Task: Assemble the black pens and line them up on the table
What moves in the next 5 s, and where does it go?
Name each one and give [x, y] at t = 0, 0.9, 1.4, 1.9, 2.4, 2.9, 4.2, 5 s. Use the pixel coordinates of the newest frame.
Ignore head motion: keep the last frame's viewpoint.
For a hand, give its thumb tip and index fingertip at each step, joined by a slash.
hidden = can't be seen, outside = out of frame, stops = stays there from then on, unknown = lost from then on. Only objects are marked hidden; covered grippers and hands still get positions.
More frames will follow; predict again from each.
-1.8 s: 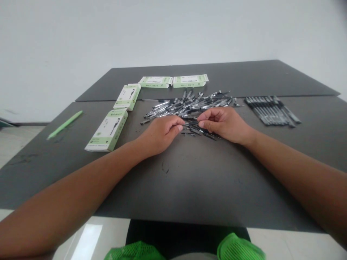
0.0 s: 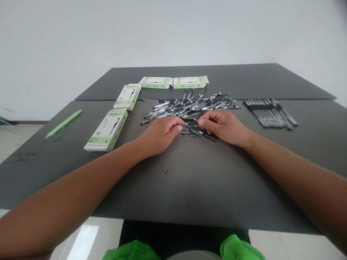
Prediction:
right hand: [196, 122]/[201, 128] [196, 127]/[200, 127] [196, 124]/[202, 131] [195, 127]/[199, 129] [195, 128]/[200, 130] [195, 125]/[202, 131] [196, 126]/[203, 133] [196, 130]/[202, 132]

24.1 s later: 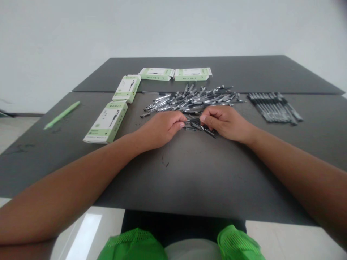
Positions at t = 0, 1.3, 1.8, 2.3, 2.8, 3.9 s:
black pen barrel: [203, 118] [204, 118] [206, 109] [208, 125] [205, 123] [206, 117]
thin pen refill: [187, 121] [188, 122] [186, 118] [183, 114] [184, 113] [185, 117]
left hand: [184, 125]/[185, 125] [183, 124]/[186, 124] [182, 122]/[183, 122] [179, 117]/[180, 118] stops
right hand: [199, 117]/[204, 125] [200, 118]/[204, 126] [208, 107]/[205, 116] [197, 130]/[192, 129] [192, 131]/[191, 134] [198, 118]/[204, 117]

